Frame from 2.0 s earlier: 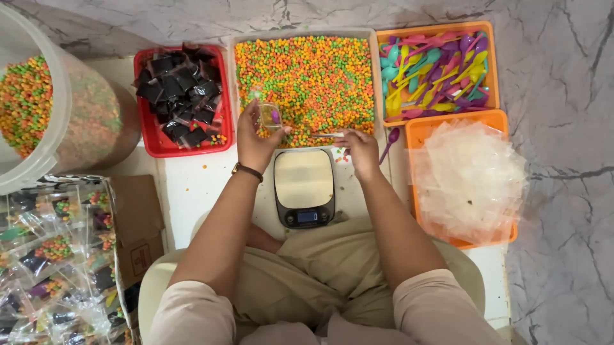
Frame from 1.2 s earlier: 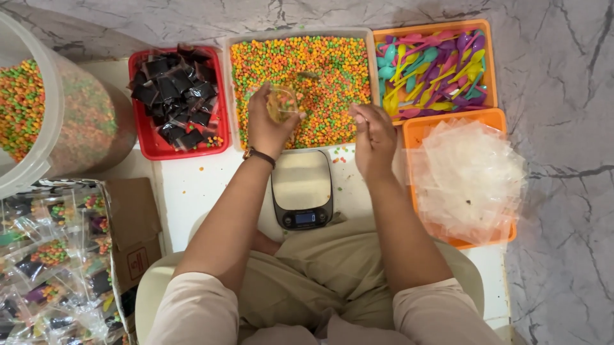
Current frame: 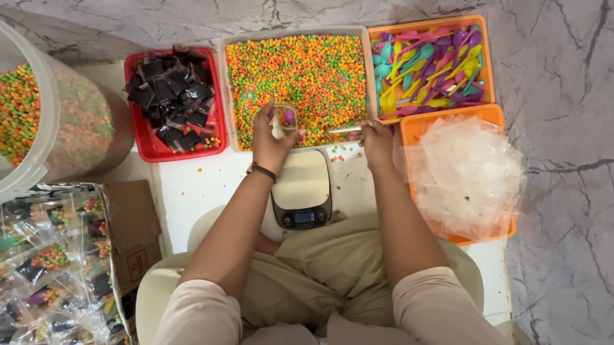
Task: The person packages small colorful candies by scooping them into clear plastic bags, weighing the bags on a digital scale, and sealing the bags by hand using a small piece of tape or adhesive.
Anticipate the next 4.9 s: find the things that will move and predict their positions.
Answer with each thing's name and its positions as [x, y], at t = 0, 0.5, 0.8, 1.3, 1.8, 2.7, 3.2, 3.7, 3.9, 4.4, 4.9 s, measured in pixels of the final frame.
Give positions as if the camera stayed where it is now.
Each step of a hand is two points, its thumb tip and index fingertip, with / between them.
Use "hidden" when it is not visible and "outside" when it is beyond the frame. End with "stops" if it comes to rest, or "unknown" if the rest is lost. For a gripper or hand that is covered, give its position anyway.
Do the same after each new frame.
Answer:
metal spoon: [338, 130] [346, 97] [340, 88] [336, 116] [327, 135] [324, 98] [346, 109] [343, 97] stops
clear plastic bag: [285, 120] [303, 109] [298, 95] [280, 114] [277, 116] [290, 104] [280, 121] [299, 182] [302, 199] [311, 186] [316, 172]
left hand: [306, 133]/[272, 101] [323, 119]/[290, 83] [317, 105]/[284, 76] [296, 124]/[270, 98] [293, 128]/[263, 101] [306, 114]/[273, 89] [296, 133]/[270, 104] [328, 214]/[258, 159] [314, 220]/[292, 179] [293, 228]/[227, 187] [247, 193]/[236, 177]
right hand: [365, 126]/[357, 123] [386, 105]/[379, 99] [370, 108]/[365, 98] [353, 123]/[349, 116] [351, 132]/[346, 129] [352, 117]/[349, 107] [365, 127]/[382, 114] [310, 197]/[315, 195] [310, 225]/[312, 218] [332, 192]/[336, 182] [342, 166]/[342, 163]

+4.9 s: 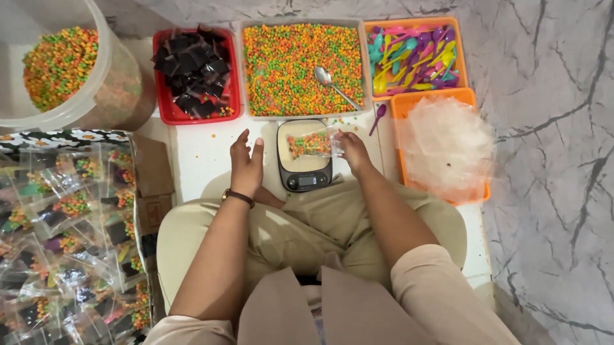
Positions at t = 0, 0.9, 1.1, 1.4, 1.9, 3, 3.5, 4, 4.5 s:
clear plastic bag: [314, 144] [311, 142] [311, 142] [310, 137] [284, 141] [237, 129] [252, 136] [268, 144] [293, 192]
small black sachet: hidden hidden hidden hidden hidden hidden [216, 66] [273, 122] [296, 201]
left hand: [260, 138]/[247, 129] [259, 134]/[249, 129] [259, 134]/[249, 127] [269, 138]/[254, 129] [295, 156]/[272, 117] [239, 135]/[240, 110] [261, 137]/[244, 114] [292, 156]/[256, 121] [319, 205]/[291, 170]
right hand: [337, 134]/[337, 135] [353, 124]/[345, 129] [340, 130]/[342, 131] [329, 139]/[332, 132] [290, 152]/[289, 140] [224, 90]/[215, 71] [220, 65]/[215, 53] [283, 110]/[269, 103] [310, 205]/[305, 199]

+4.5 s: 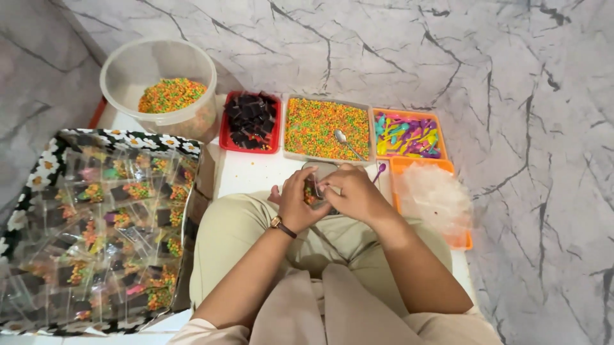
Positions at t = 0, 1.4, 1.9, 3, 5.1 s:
clear plastic bag: [313, 190] [370, 227] [354, 238] [352, 237] [112, 193]
small black sachet: [316, 190] hidden [380, 235] [362, 230] hidden
left hand: [330, 203]/[315, 168] [363, 241]/[361, 229] [363, 238]/[364, 226] [342, 224]/[340, 219] [153, 222]/[151, 215]
right hand: [326, 193]/[322, 190] [375, 247]/[371, 243] [364, 237]/[370, 225] [379, 222]/[382, 213] [459, 200]/[455, 199]

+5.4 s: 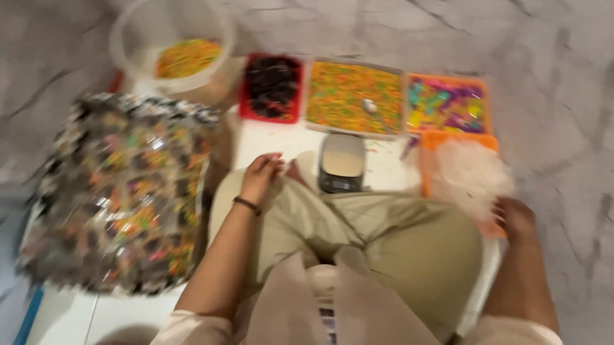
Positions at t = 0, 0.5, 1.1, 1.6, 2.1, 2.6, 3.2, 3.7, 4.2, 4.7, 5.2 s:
clear plastic bag: hidden hidden hidden [477, 162] [395, 200] [386, 216] [377, 179] [345, 147] [344, 141] [345, 135] [344, 135]
small yellow plastic spoon: hidden hidden hidden hidden hidden hidden hidden hidden hidden [454, 115] [366, 122]
left hand: [272, 162]/[276, 156] [262, 152]/[263, 146] [254, 149]/[257, 148] [272, 147]/[273, 142] [369, 220]/[373, 159] [365, 246]/[378, 204] [378, 195]/[382, 159] [349, 158]/[342, 130] [352, 154]/[341, 122] [352, 146]/[341, 118] [352, 146]/[341, 117]
right hand: [503, 198]/[499, 199] [479, 183]/[480, 177] [453, 162]/[474, 147] [485, 156]/[485, 156] [428, 205]/[429, 203] [404, 228]/[403, 227] [416, 178]/[412, 169] [422, 136]/[421, 135] [427, 123]/[427, 125] [461, 121]/[465, 119] [384, 121]/[381, 113]

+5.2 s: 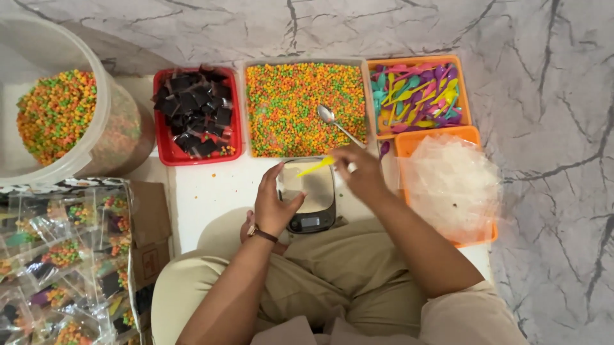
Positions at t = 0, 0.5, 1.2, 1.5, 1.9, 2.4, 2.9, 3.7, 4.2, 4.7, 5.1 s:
metal spoon: [340, 127] [337, 126] [305, 120] [307, 140] [297, 134] [309, 102] [366, 142] [387, 126] [357, 149] [363, 138] [363, 132]
clear plastic bag: [292, 184] [289, 181] [290, 178] [289, 181] [284, 181] [280, 179] [280, 183] [305, 145] [306, 146] [323, 146] [322, 138]
small yellow plastic spoon: [316, 167] [289, 173] [290, 171] [288, 176] [284, 175] [278, 174] [278, 178] [307, 151] [304, 152] hidden hidden
left hand: [304, 196]/[282, 163] [302, 192]/[284, 161] [304, 191]/[283, 160] [304, 192]/[278, 161] [303, 188]/[272, 161] [299, 186]/[267, 161] [299, 189]/[267, 165] [316, 162]/[301, 125] [320, 156]/[295, 129] [336, 156]/[315, 127] [338, 147]/[314, 122]
right hand: [337, 161]/[332, 154] [350, 138]/[355, 138] [315, 138]/[310, 130] [318, 159]/[315, 153] [307, 151]/[306, 146] [304, 115]/[305, 110] [371, 152]/[369, 147] [396, 135]/[395, 134] [380, 148]/[373, 149] [390, 139]/[381, 137] [381, 140]/[379, 133]

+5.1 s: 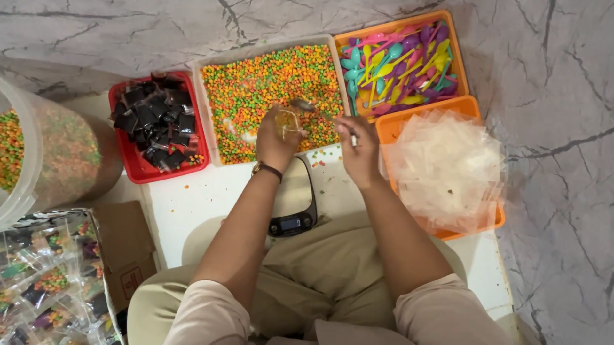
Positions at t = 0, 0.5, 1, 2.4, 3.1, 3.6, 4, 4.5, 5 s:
metal spoon: [324, 115] [327, 131] [324, 127] [323, 139] [312, 123] [326, 127] [320, 136] [315, 120] [338, 125]
clear plastic bag: [287, 124] [274, 132] [274, 134] [275, 129] [280, 124] [274, 129] [275, 129] [281, 126] [270, 125]
left hand: [305, 133]/[277, 107] [295, 140]/[261, 114] [294, 140]/[261, 115] [295, 136]/[261, 114] [299, 133]/[266, 111] [291, 134]/[262, 113] [292, 135]/[262, 114] [299, 134]/[268, 113] [287, 132]/[258, 109]
right hand: [342, 125]/[338, 116] [339, 132]/[338, 130] [349, 126]/[346, 124] [343, 132]/[337, 135] [329, 130]/[324, 124] [338, 132]/[333, 127] [340, 135]/[334, 133] [335, 128]/[328, 122] [352, 134]/[352, 126]

